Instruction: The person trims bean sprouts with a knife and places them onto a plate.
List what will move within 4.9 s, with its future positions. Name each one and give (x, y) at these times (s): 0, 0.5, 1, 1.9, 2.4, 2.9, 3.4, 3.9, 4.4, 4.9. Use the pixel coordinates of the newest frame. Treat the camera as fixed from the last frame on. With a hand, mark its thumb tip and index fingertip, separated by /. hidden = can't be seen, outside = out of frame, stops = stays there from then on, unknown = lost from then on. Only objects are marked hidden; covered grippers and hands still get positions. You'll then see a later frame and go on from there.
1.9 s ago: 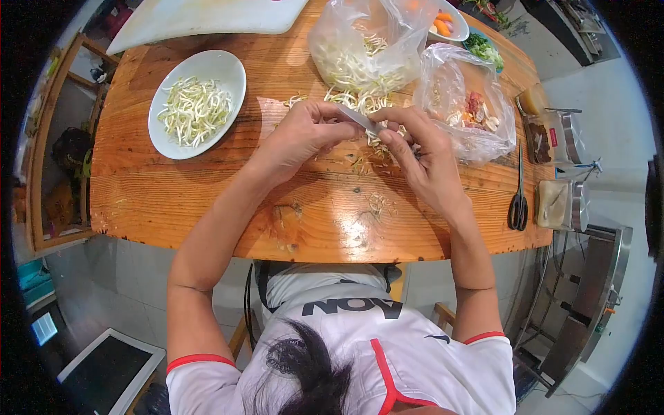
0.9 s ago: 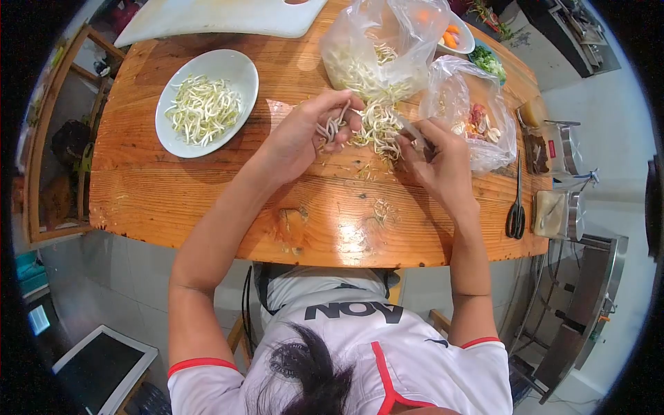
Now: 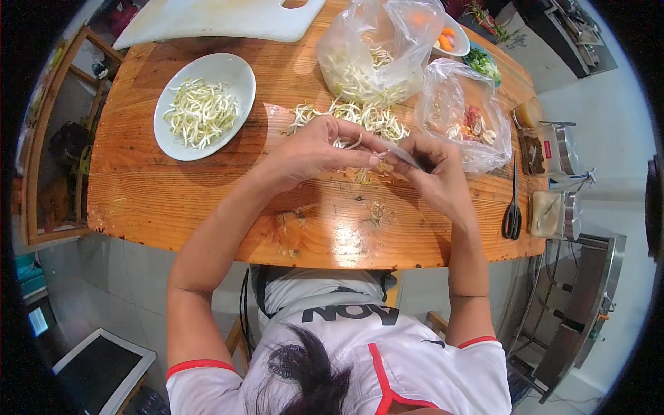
small kitchen knife: (406, 157) (387, 136) (379, 139) (396, 157) (401, 145) (397, 145) (396, 146) (412, 153) (407, 161) (401, 163)
handful of bean sprouts: (343, 142) (336, 128) (334, 127) (308, 120) (310, 120) (322, 127) (326, 131) (342, 133) (337, 125) (340, 129)
left hand: (379, 158)/(382, 153) (366, 132)/(369, 135) (359, 136)/(367, 135) (312, 88)/(322, 93) (317, 80)/(322, 97) (348, 94)/(340, 111) (354, 103)/(345, 115) (376, 142)/(380, 140) (367, 131)/(366, 133) (363, 136)/(366, 138)
right hand: (391, 162)/(392, 156) (395, 152)/(388, 121) (388, 155)/(383, 127) (391, 167)/(390, 142) (395, 156)/(400, 141) (390, 153)/(397, 137) (395, 154)/(394, 135) (394, 154)/(394, 137) (390, 155)/(389, 135) (386, 157)/(389, 136)

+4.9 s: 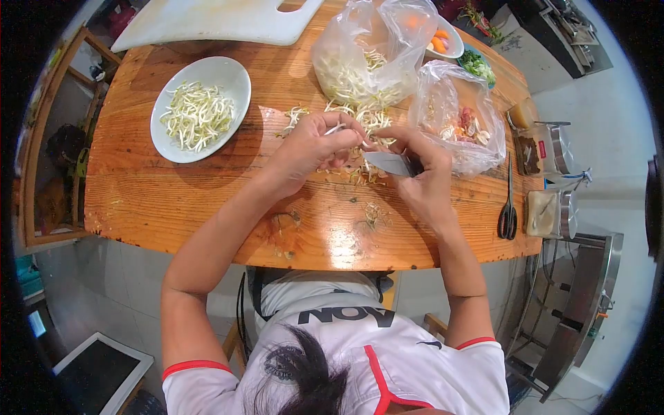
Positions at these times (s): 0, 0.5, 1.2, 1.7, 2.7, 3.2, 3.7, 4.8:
small kitchen knife: (394, 164) (393, 170) (373, 137) (369, 138) (387, 156) (426, 144) (409, 151) (392, 159)
handful of bean sprouts: (334, 131) (332, 138) (331, 130) (329, 131) (318, 133) (330, 135) (335, 138) (333, 151)
left hand: (357, 138)/(360, 139) (359, 134)/(363, 134) (360, 136)/(367, 137) (357, 136)/(364, 137) (347, 104)/(331, 125) (367, 140)/(365, 143) (369, 144)/(370, 145) (355, 135)/(363, 139)
right hand: (380, 159)/(382, 138) (378, 166)/(380, 142) (381, 151)/(377, 130) (380, 152)/(376, 132) (383, 168)/(392, 165) (395, 150)/(400, 149) (385, 155)/(390, 148) (388, 168)/(382, 153)

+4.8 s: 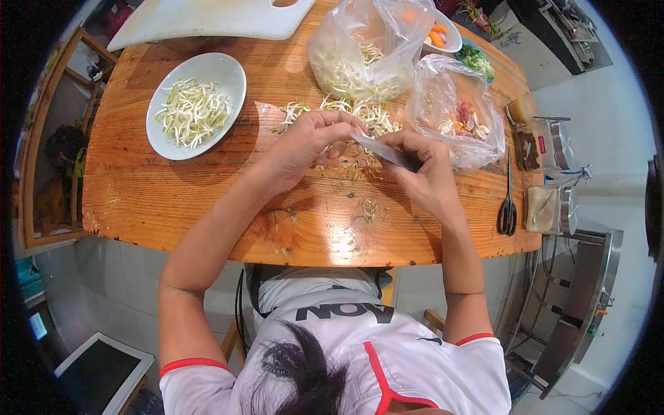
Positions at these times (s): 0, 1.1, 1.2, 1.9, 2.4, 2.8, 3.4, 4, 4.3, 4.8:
small kitchen knife: (389, 154) (391, 153) (392, 152) (437, 127) (417, 106) (417, 119) (399, 137) (369, 137) (368, 141) (371, 148)
handful of bean sprouts: (330, 146) (325, 140) (324, 138) (336, 138) (332, 150) (335, 143) (331, 151) (326, 156) (333, 166) (302, 124)
left hand: (352, 130)/(360, 133) (354, 119)/(360, 127) (352, 115)/(358, 126) (366, 135)/(368, 139) (356, 119)/(365, 123) (369, 136)/(373, 131) (364, 136)/(370, 137) (361, 143)/(370, 138) (370, 159)/(376, 154) (308, 85)/(316, 97)
right hand: (386, 163)/(379, 148) (387, 166)/(385, 150) (387, 166)/(386, 150) (390, 138)/(393, 132) (372, 121)/(376, 113) (384, 133)/(380, 119) (393, 139)/(384, 121) (380, 145)/(380, 133) (379, 145)/(380, 135) (364, 159)/(376, 147)

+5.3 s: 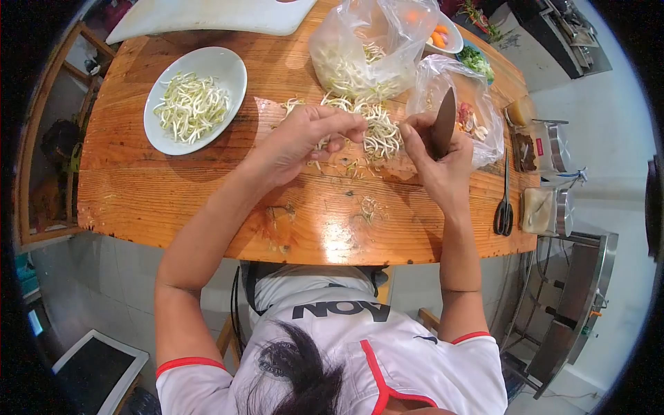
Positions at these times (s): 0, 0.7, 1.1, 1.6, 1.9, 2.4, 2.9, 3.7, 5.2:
small kitchen knife: (443, 127) (393, 118) (385, 128) (382, 131) (405, 146) (369, 153) (381, 145) (396, 142) (392, 138)
handful of bean sprouts: (323, 142) (328, 139) (331, 135) (336, 135) (315, 122) (305, 123) (311, 124) (334, 142) (327, 127)
left hand: (356, 118)/(361, 132) (358, 135)/(365, 130) (358, 139)/(366, 126) (363, 149)/(373, 136) (326, 92)/(337, 101) (316, 83)/(319, 98) (330, 90)/(333, 107) (367, 151)/(367, 150) (365, 136)/(363, 131)
right hand: (403, 130)/(404, 128) (403, 130)/(387, 113) (389, 138)/(378, 117) (388, 138)/(381, 126) (385, 152)/(389, 137) (371, 165)/(367, 144) (382, 160)/(377, 149) (391, 155)/(382, 140) (387, 153)/(387, 144)

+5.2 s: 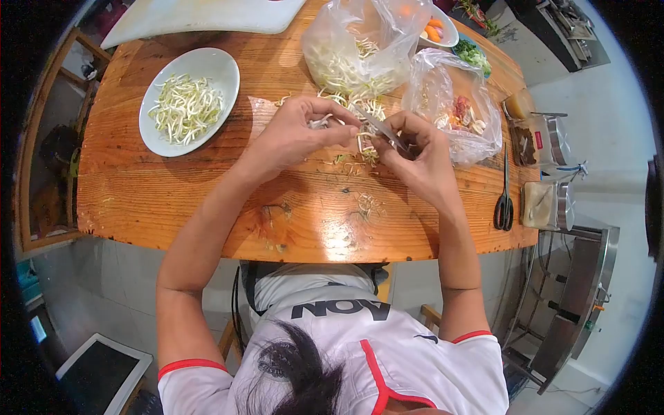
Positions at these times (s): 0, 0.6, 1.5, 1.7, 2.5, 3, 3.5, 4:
small kitchen knife: (387, 133) (399, 135) (409, 153) (405, 151) (361, 125) (358, 129) (360, 123) (354, 155)
handful of bean sprouts: (321, 123) (321, 125) (327, 126) (322, 121) (316, 135) (315, 139) (317, 141) (289, 104)
left hand: (358, 131)/(357, 127) (350, 134)/(357, 131) (359, 135)/(360, 135) (354, 129)/(357, 129) (344, 125)/(355, 120) (336, 135)/(355, 128) (351, 131)/(358, 132) (294, 69)/(304, 80)
right hand: (381, 149)/(381, 139) (384, 141)/(381, 132) (384, 150)/(394, 85) (385, 152)/(393, 88) (378, 138)/(373, 114) (371, 143)/(370, 123) (372, 141)/(374, 124) (358, 167)/(357, 147)

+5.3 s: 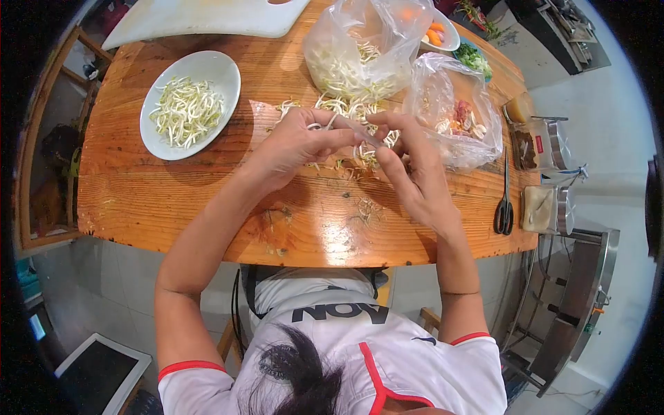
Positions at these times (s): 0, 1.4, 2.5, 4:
small kitchen knife: (366, 137) (377, 147) (386, 143) (381, 147)
handful of bean sprouts: (321, 127) (186, 83) hidden hidden
left hand: (358, 138)/(360, 133) (190, 40)/(202, 51) (193, 111)/(192, 66) (190, 67)/(199, 59)
right hand: (377, 152)/(378, 123) (380, 161)/(388, 148) (386, 157)/(397, 139) (382, 161)/(390, 139)

